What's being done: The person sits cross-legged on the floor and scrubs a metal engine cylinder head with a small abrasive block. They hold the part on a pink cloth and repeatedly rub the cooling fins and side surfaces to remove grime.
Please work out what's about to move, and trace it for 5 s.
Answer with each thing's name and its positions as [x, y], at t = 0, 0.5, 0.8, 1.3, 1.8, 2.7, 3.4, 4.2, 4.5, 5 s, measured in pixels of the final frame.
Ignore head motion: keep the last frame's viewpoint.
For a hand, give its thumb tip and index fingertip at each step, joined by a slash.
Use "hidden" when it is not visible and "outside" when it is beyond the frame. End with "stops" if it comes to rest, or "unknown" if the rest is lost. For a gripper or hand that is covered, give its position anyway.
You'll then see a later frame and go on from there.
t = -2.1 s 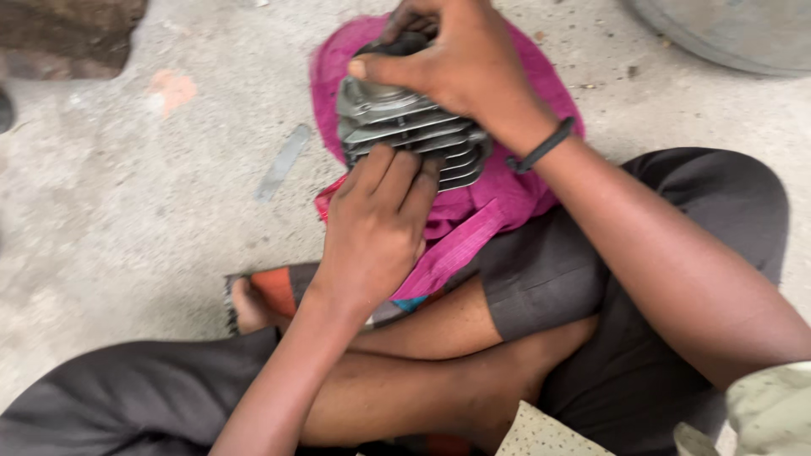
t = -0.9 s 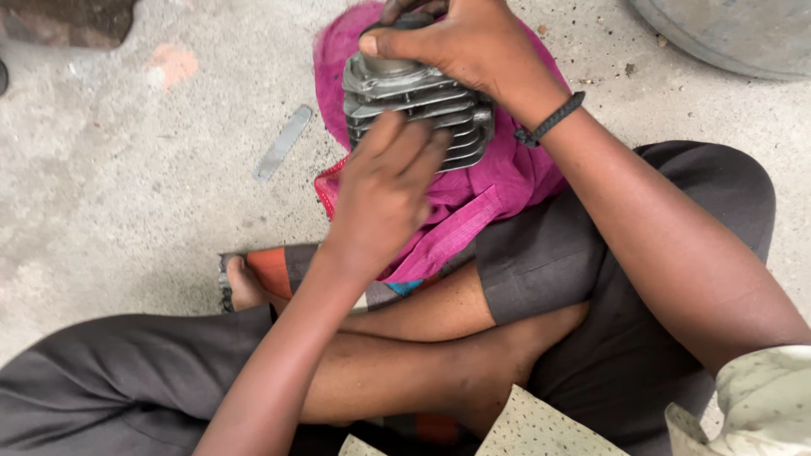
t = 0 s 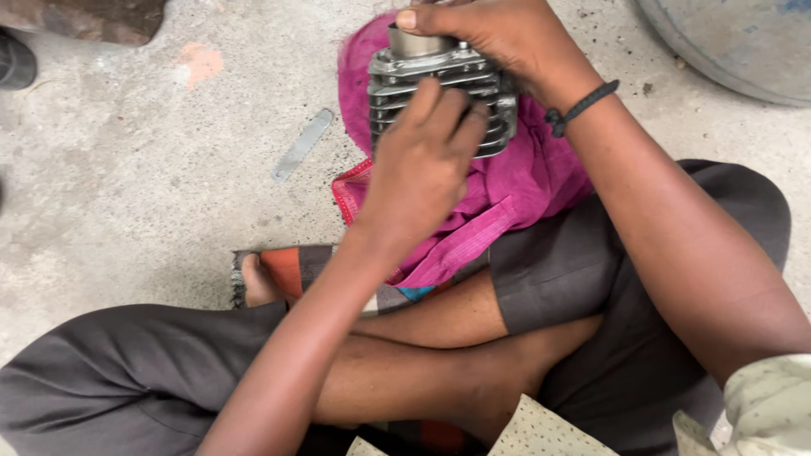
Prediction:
finned metal engine cylinder head: [438, 86] [442, 93] [444, 91] [440, 90] [438, 90] [443, 93] [440, 102] [459, 104] [454, 105] [451, 108]
left hand: [451, 150]/[478, 109] [421, 139]/[455, 102] [425, 133]/[443, 103] [422, 156]/[453, 113] [428, 160]/[467, 115] [434, 165]/[451, 129] [450, 180]/[453, 156] [445, 182]/[456, 158] [454, 186]/[457, 166] [452, 191]/[451, 173]
right hand: [417, 26]/[424, 33] [445, 13]/[427, 19] [446, 12]/[432, 27] [440, 8]/[428, 24] [437, 11]/[425, 27] [437, 12]/[427, 24] [438, 29]/[433, 45] [454, 34]/[448, 50] [450, 36]/[447, 53] [444, 37]/[441, 55]

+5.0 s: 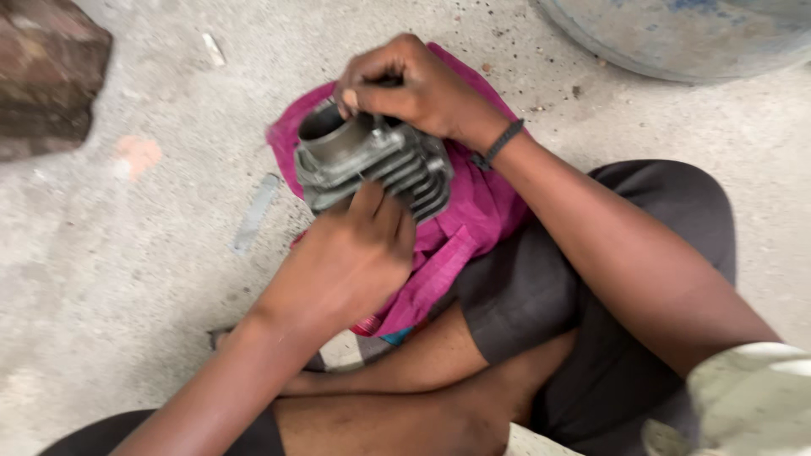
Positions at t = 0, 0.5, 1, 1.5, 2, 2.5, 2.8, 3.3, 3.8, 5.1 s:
left hand: [389, 249]/[385, 232] [414, 238]/[407, 223] [395, 242]/[393, 230] [394, 237]/[393, 225] [396, 231]/[398, 218] [381, 229]/[386, 216] [398, 224]/[401, 208] [386, 239]/[390, 225] [407, 227]/[411, 214] [410, 226]/[414, 208]
right hand: [347, 101]/[351, 115] [347, 111]/[355, 125] [342, 108]/[347, 122] [336, 109]/[336, 121] [339, 106]/[341, 118] [339, 99]/[341, 115] [337, 101]/[340, 117] [336, 110]/[339, 125] [339, 112]/[335, 123] [345, 102]/[347, 118]

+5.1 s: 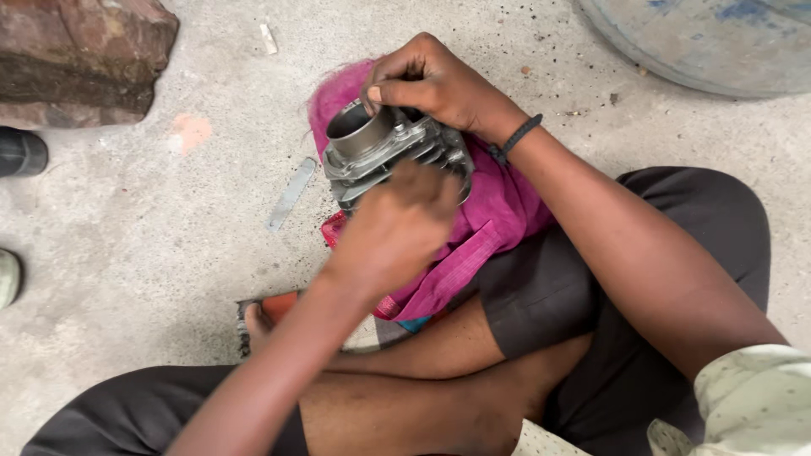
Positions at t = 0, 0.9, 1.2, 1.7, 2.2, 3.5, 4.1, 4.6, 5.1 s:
finned metal engine cylinder head: [397, 157] [403, 159] [396, 170] [384, 169] stops
small dark abrasive block: hidden [425, 218] [355, 230] [355, 236] [364, 233] [398, 206] [353, 220] [315, 232] [334, 228]
left hand: [426, 217]/[431, 200] [394, 230]/[410, 217] [344, 234]/[346, 230] [346, 256]/[345, 235] [353, 252]/[348, 232] [383, 235]/[385, 207] [424, 223]/[420, 210] [328, 250]/[329, 232] [329, 248]/[327, 229]

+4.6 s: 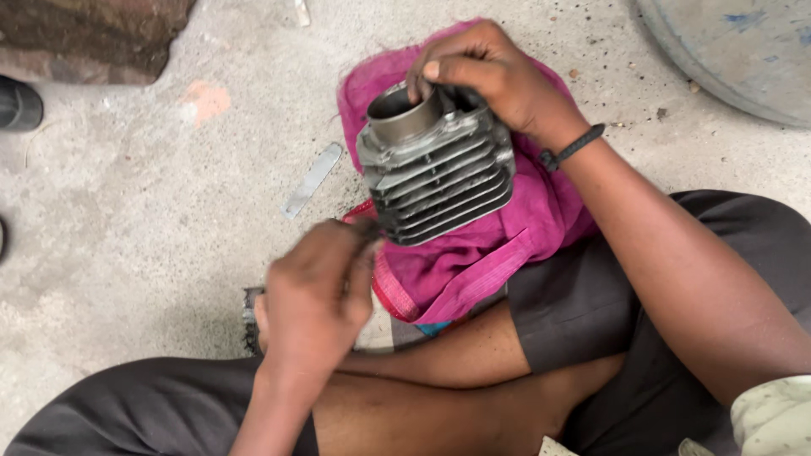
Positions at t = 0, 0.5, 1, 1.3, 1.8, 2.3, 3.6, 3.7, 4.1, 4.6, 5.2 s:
finned metal engine cylinder head: [436, 165] [431, 162] [428, 158] [431, 158] [434, 161] [436, 159] [443, 161] [437, 157] [433, 160] [429, 148] [436, 156]
small dark abrasive block: [365, 229] [388, 227] [385, 230] [394, 235] [397, 237] [412, 225] [430, 226] [431, 226] [424, 235] [425, 232] [427, 228]
left hand: [378, 249]/[382, 230] [379, 248]/[382, 227] [390, 238]/[384, 222] [394, 240]/[373, 205] [401, 257]/[384, 226] [396, 261]/[402, 216] [453, 259]/[451, 237] [442, 263]/[440, 240] [432, 268]/[429, 248] [439, 258]/[437, 235] [431, 275]/[432, 245]

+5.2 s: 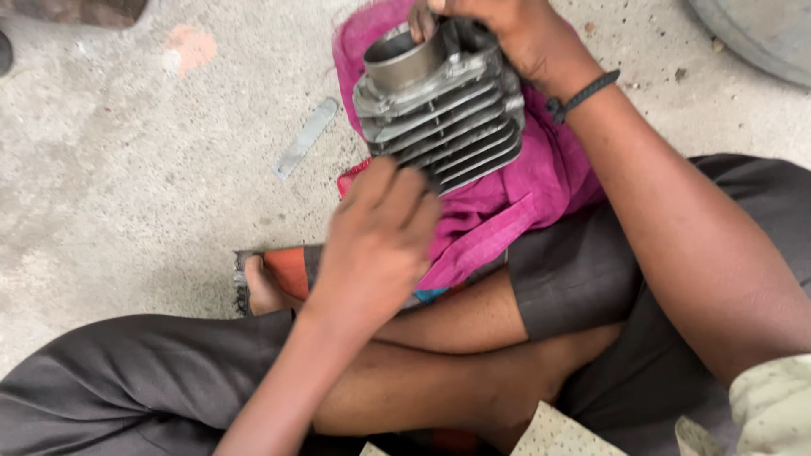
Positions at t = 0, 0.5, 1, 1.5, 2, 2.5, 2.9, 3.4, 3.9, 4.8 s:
small dark abrasive block: [428, 180] [433, 175] [437, 170] [422, 175] [422, 175] [434, 166] [431, 168] [414, 175] [438, 162] hidden
left hand: [431, 231]/[434, 199] [444, 214]/[441, 193] [427, 211]/[429, 186] [410, 215]/[424, 177] [407, 217]/[418, 172] [420, 208]/[427, 166] [417, 215]/[415, 168] [410, 222]/[404, 181] [448, 199]/[443, 159] [407, 208]/[409, 179]

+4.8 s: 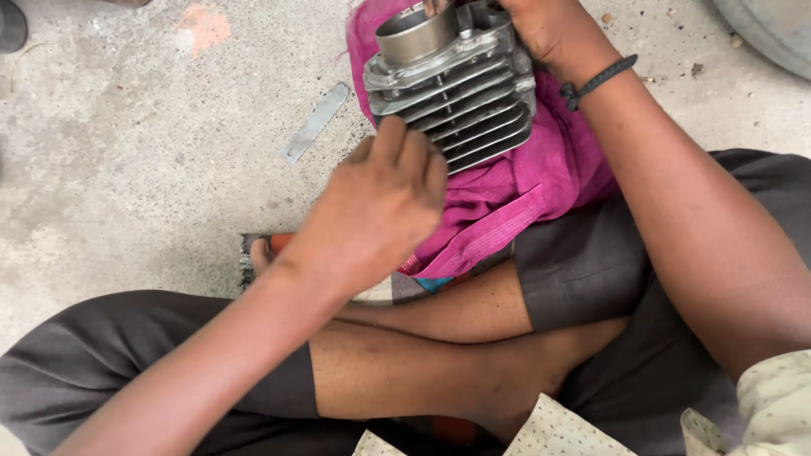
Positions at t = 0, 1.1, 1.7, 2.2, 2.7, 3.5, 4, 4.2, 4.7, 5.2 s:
small dark abrasive block: hidden hidden hidden hidden [430, 150] [368, 155] [328, 159] [352, 158] [371, 177] [416, 233]
left hand: [410, 194]/[413, 166] [425, 197]/[428, 172] [423, 195]/[423, 172] [425, 192]/[428, 173] [413, 190]/[431, 150] [432, 194]/[444, 146] [314, 180]/[320, 153] [330, 171]/[329, 149] [355, 180]/[358, 171] [377, 207]/[375, 197]

